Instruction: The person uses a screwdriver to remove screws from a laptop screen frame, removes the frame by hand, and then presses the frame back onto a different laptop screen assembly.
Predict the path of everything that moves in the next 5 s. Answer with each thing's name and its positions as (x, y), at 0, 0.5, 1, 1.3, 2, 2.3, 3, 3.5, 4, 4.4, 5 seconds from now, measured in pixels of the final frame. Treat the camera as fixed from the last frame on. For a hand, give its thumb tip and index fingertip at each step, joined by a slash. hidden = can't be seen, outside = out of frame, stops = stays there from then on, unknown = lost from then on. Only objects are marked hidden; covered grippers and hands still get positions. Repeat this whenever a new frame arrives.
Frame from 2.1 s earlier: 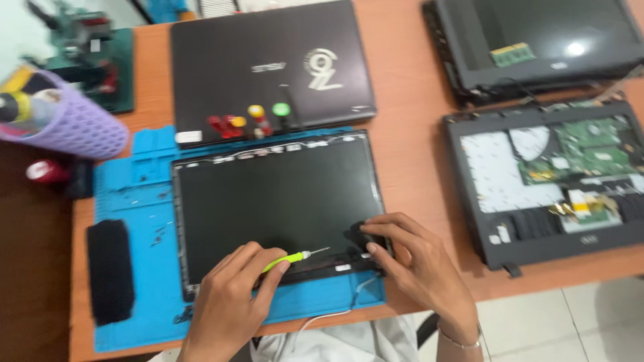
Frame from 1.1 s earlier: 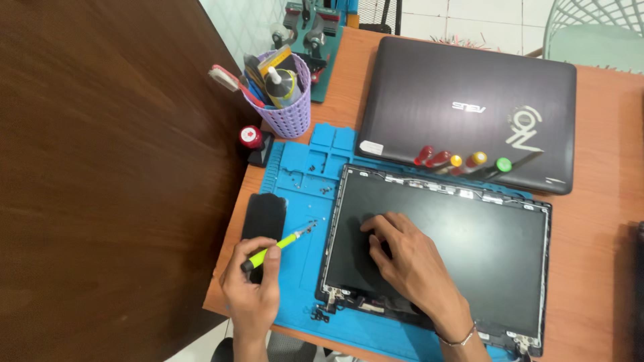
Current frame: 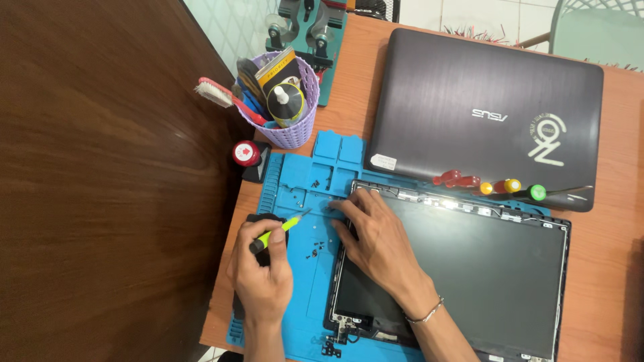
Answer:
neon green precision screwdriver: (283, 228) (302, 258) (322, 277) (330, 287) (424, 304) (499, 313) (611, 260) (629, 243) (637, 239) outside hidden
tiny screw: hidden (343, 242) (371, 261) (381, 271) (482, 302) (556, 311) outside hidden hidden hidden hidden
left hand: (280, 226)/(275, 226) (294, 253)/(293, 252) (311, 273)/(309, 270) (320, 284)/(316, 280) (419, 300)/(413, 291) (498, 309)/(490, 298) (616, 260)/(603, 252) (641, 241)/(620, 233) outside/(634, 238) (641, 250)/(642, 240) (585, 244)/(606, 232)
right hand: (337, 225)/(334, 205) (348, 252)/(349, 238) (369, 268)/(371, 255) (379, 274)/(382, 266) (473, 304)/(481, 295) (540, 311)/(553, 303) (602, 266)/(618, 239) (585, 249)/(590, 231) (588, 249)/(596, 230) (585, 248)/(595, 229) (580, 249)/(591, 228)

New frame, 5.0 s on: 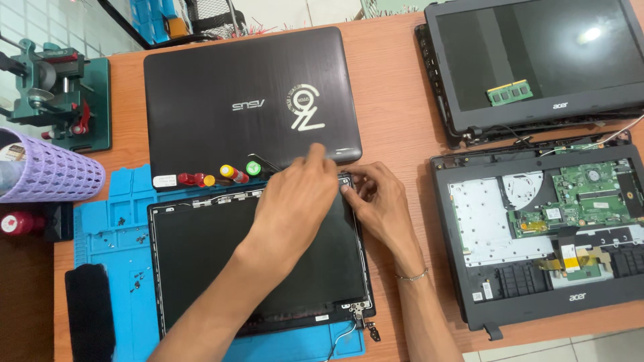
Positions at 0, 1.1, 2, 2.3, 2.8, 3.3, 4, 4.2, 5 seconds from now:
left hand: (309, 190)/(317, 175) (331, 188)/(336, 175) (321, 175)/(320, 169) (321, 184)/(324, 172) (321, 179)/(320, 174) (324, 181)/(323, 178) (301, 197)/(311, 181) (287, 211)/(295, 198) (116, 329)/(112, 327)
right hand: (343, 191)/(346, 170) (344, 188)/(350, 174) (343, 188)/(345, 170) (344, 187)/(346, 171) (344, 188)/(346, 170) (345, 188)/(346, 172) (342, 195)/(345, 170) (340, 200)/(342, 172) (227, 289)/(211, 262)

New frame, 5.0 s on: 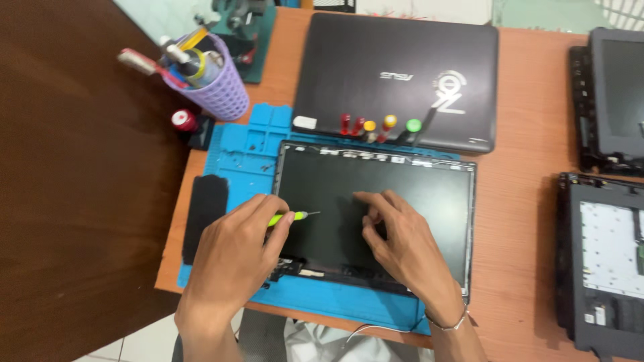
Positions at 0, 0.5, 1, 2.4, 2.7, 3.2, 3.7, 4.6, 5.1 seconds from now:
neon green precision screwdriver: (289, 217) (236, 252) (225, 243) (220, 197) (226, 201) (247, 204) (296, 204) (419, 254) hidden
tiny screw: hidden hidden hidden (247, 185) (263, 190) (287, 195) (343, 203) (450, 266) hidden
left hand: (291, 216)/(282, 215) (238, 250)/(231, 251) (226, 244)/(223, 239) (212, 199)/(211, 196) (217, 200)/(215, 200) (239, 204)/(237, 203) (293, 209)/(293, 196) (431, 256)/(414, 251) (466, 282)/(449, 281)
right hand: (366, 223)/(357, 195) (302, 256)/(300, 246) (290, 261)/(294, 253) (267, 195)/(264, 180) (268, 201)/(270, 189) (289, 200)/(293, 195) (340, 208)/(341, 200) (463, 251)/(466, 231) (462, 288)/(486, 233)

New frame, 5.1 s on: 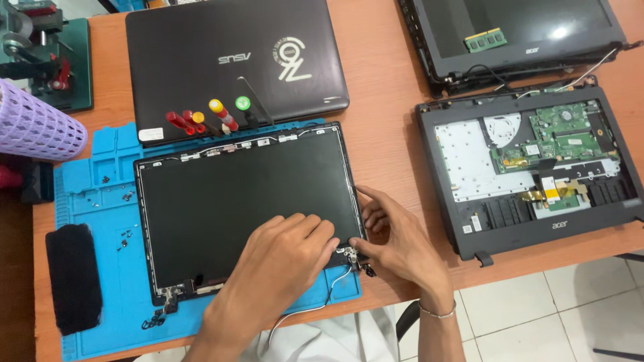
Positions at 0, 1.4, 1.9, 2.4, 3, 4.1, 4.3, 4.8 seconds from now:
left hand: (334, 242)/(319, 247) (334, 271)/(352, 250) (328, 263)/(330, 252) (341, 267)/(347, 252) (338, 263)/(344, 248) (348, 258)/(340, 253) (334, 262)/(332, 256) (335, 264)/(335, 253)

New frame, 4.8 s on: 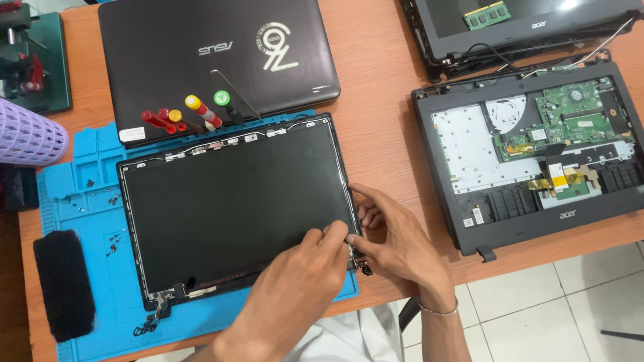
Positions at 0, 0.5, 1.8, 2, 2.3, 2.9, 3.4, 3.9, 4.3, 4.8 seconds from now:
neon green precision screwdriver: hidden hidden (146, 295) (86, 313) (37, 302) (5, 246) (19, 237) (18, 253) (15, 261) (31, 261)
tiny screw: hidden hidden hidden hidden hidden hidden hidden (53, 212) (74, 217) (96, 218)
left hand: (323, 270)/(323, 259) (321, 275)/(320, 263) (151, 296)/(140, 290) (94, 310)/(79, 309) (38, 301)/(30, 301) (0, 248)/outside (18, 239)/(18, 232) (13, 257)/(15, 248) (5, 266)/(12, 256) (16, 266)/(25, 255)
right hand: (349, 243)/(352, 187) (346, 244)/(351, 188) (267, 250)/(247, 209) (206, 255)/(185, 228) (155, 252)/(130, 228) (101, 215)/(93, 196) (94, 212)/(85, 194) (87, 215)/(82, 205) (93, 216)/(92, 210) (114, 220)/(111, 214)

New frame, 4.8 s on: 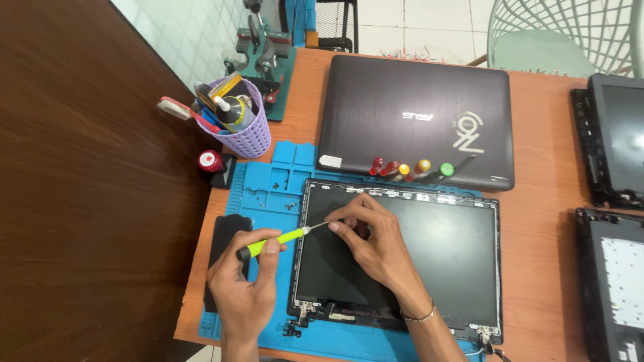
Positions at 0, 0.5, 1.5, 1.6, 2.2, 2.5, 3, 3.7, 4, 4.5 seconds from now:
neon green precision screwdriver: (282, 239) (327, 239) (495, 216) (505, 211) (527, 195) (534, 192) hidden hidden hidden hidden
tiny screw: (328, 221) (376, 229) (521, 225) (528, 219) hidden hidden hidden hidden hidden hidden
left hand: (274, 240)/(276, 232) (323, 235)/(321, 228) (497, 214)/(487, 208) (507, 210)/(497, 205) (533, 195)/(521, 189) (544, 195)/(533, 189) (514, 200)/(524, 192) (511, 206)/(530, 193) (520, 208)/(533, 200) (506, 208)/(507, 200)
right hand: (330, 225)/(329, 220) (375, 233)/(373, 226) (509, 226)/(516, 209) (509, 222)/(513, 208) (500, 215)/(500, 210) (499, 215)/(500, 208) (499, 216)/(499, 209) (499, 217)/(500, 209) (499, 217)/(500, 216) (502, 218)/(500, 210)

